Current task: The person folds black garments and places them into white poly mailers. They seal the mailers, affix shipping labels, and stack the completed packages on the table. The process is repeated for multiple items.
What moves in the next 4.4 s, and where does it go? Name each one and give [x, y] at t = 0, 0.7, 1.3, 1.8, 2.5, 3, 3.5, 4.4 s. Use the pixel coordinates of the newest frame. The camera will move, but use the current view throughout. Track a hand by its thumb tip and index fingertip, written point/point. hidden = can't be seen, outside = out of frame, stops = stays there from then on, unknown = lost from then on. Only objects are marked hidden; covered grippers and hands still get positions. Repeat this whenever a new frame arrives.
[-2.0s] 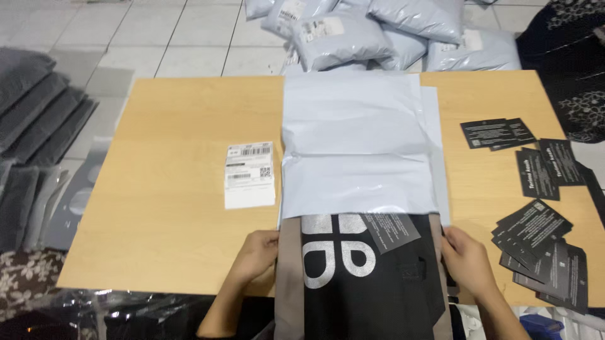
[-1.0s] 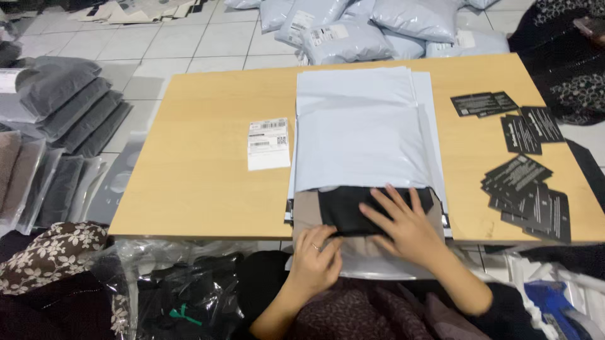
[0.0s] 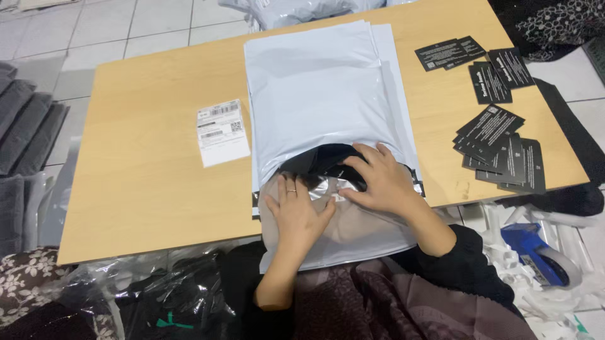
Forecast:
white poly mailer: [326, 118] [331, 133] [340, 114] [381, 159] [363, 70] [336, 138] [335, 129] [336, 126]
black and taupe garment in clear bag: [336, 184] [341, 197] [354, 154] hidden hidden hidden hidden hidden
white adhesive liner strip: hidden hidden hidden [419, 60] [368, 122] [345, 238] [343, 202] [333, 196]
left hand: [334, 204]/[299, 176] [248, 220]/[244, 207] [257, 154]/[269, 154] [83, 49]/[75, 98] [195, 128]/[207, 135] [262, 205]/[295, 191] [276, 210]/[278, 201] [264, 203]/[267, 194]
right hand: [349, 191]/[350, 163] [428, 191]/[430, 184] [439, 116]/[430, 123] outside [526, 75]/[514, 79] [413, 197]/[399, 187] [416, 197]/[404, 189] [415, 195]/[414, 189]

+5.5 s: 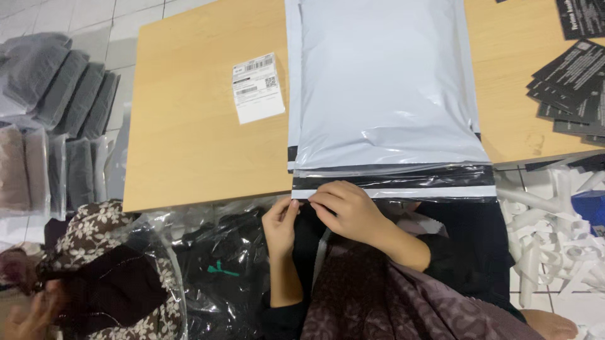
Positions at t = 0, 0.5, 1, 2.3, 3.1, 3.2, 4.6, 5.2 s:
white poly mailer: [386, 85] [383, 87] [384, 88] [385, 96] stops
white adhesive liner strip: [394, 193] [397, 194] [398, 196] [399, 197] [398, 195] [399, 195] [402, 201] [400, 207]
left hand: [296, 203]/[298, 198] [300, 205]/[300, 197] [304, 205]/[303, 197] [304, 209]/[305, 204] [326, 207]/[327, 204] stops
right hand: [314, 208]/[312, 199] [303, 205]/[303, 198] [308, 201]/[312, 196] [356, 215]/[356, 210] [353, 221]/[352, 219] [351, 223]/[350, 219] [377, 226]/[378, 230] [440, 229]/[439, 231]

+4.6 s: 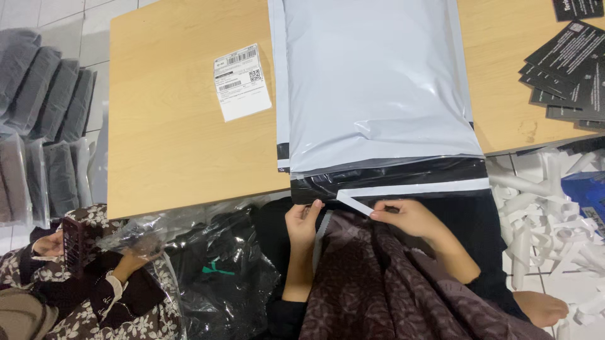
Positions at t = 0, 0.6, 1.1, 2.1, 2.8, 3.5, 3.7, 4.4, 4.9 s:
white poly mailer: [378, 83] [377, 83] [376, 85] [377, 86] [374, 70] [376, 79] [374, 85] [382, 81] [382, 81]
white shipping label: [241, 82] [241, 82] [241, 82] [241, 82] [241, 82] [241, 82] [241, 82] [241, 82] [244, 63]
white adhesive liner strip: [397, 189] [395, 195] [479, 188] [589, 175] hidden hidden hidden hidden hidden
left hand: [319, 202]/[320, 201] [319, 202]/[320, 199] [320, 202]/[321, 199] [290, 191]/[289, 172] [305, 158]/[305, 164] [294, 156]/[284, 159] [372, 169]/[363, 136] [287, 130]/[258, 132] [241, 77]/[237, 78]
right hand: [373, 216]/[374, 219] [435, 215]/[436, 217] [564, 198]/[566, 195] [568, 177]/[587, 177] [468, 136]/[464, 127] [480, 126]/[488, 130] [405, 151]/[413, 130] [451, 126]/[470, 118] [369, 52]/[376, 52]

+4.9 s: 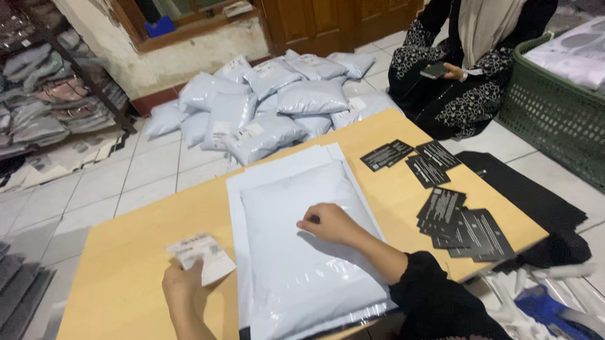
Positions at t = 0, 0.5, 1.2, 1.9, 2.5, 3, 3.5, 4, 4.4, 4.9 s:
white poly mailer: [307, 247] [307, 247] [307, 247] [307, 247] [307, 247] [307, 247] [307, 247] [307, 247] [310, 256] [314, 261]
white shipping label: [201, 259] [262, 203] [268, 205] [279, 201] [251, 190] [311, 212] [306, 216] [332, 177] stops
left hand: [202, 258]/[198, 258] [272, 233]/[261, 213] [272, 240]/[243, 216] [308, 252]/[300, 243] [221, 232]/[228, 233] [275, 260]/[278, 250] [273, 262]/[274, 250] [250, 246]/[246, 251] [254, 259]/[242, 292] [242, 260]/[244, 272]
right hand: [300, 227]/[307, 225] [314, 228]/[311, 225] [315, 231]/[316, 231] [313, 251]/[311, 250] [540, 225]/[538, 213] [357, 197]/[339, 212] [345, 211]/[340, 211] [366, 183]/[360, 178] stops

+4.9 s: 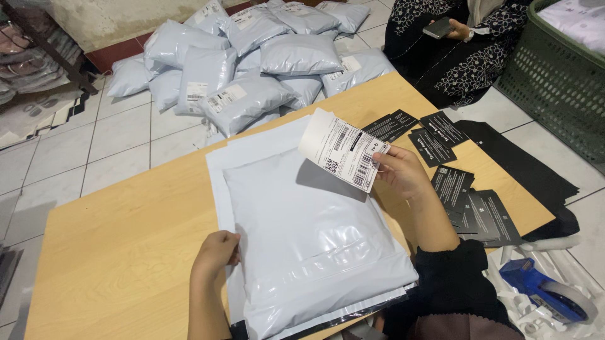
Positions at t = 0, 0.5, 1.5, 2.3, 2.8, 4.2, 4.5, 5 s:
white poly mailer: [315, 236] [314, 230] [320, 223] [320, 223] [320, 223] [320, 223] [320, 223] [313, 225]
white shipping label: [343, 149] [358, 134] [319, 232] [330, 230] [327, 232] [317, 238] stops
left hand: [238, 233]/[240, 245] [238, 231]/[238, 240] [305, 284]/[288, 261] [343, 186]/[309, 172] [336, 188]/[307, 172] [316, 243]/[300, 217] [294, 239]/[274, 221] [269, 253]/[250, 238]
right hand: [376, 153]/[368, 148] [391, 152]/[383, 146] [347, 271]/[336, 252] [349, 276]/[341, 249] [355, 332]/[348, 305] [312, 245]/[310, 218] [324, 238]/[329, 207] [372, 222]/[373, 197]

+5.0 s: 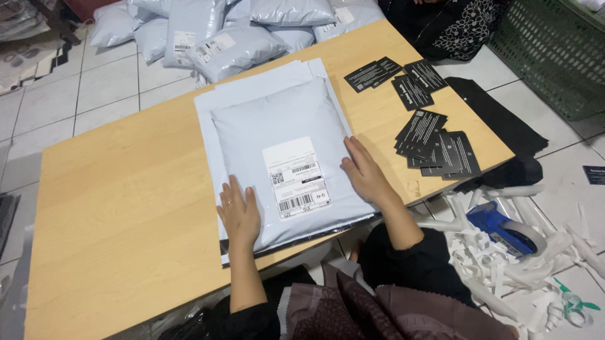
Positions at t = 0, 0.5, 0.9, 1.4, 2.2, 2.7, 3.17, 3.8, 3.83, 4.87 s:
white poly mailer: [288, 161] [290, 164] [289, 162] [292, 162] [294, 157] [307, 165] outside [145, 64] stops
white shipping label: [296, 178] [295, 175] [295, 175] [296, 175] [296, 170] [288, 186] [225, 132] [134, 56] stops
dark printed garment in frosted bag with label: hidden hidden hidden hidden hidden hidden [28, 275] [28, 275] [25, 280] outside
left hand: [248, 190]/[231, 178] [230, 229]/[229, 223] [228, 228]/[228, 231] [232, 226]/[231, 233] [241, 223]/[232, 220] [222, 236]/[236, 233] [243, 227]/[247, 227] [42, 334]/outside [51, 327]/[46, 335] outside
right hand: [345, 160]/[348, 139] [379, 174]/[373, 169] [376, 175]/[375, 179] [373, 182]/[374, 182] [335, 137]/[347, 143] [328, 153]/[321, 131] [282, 28]/outside [211, 228]/[195, 203] [212, 228]/[196, 204] [198, 232]/[186, 211]

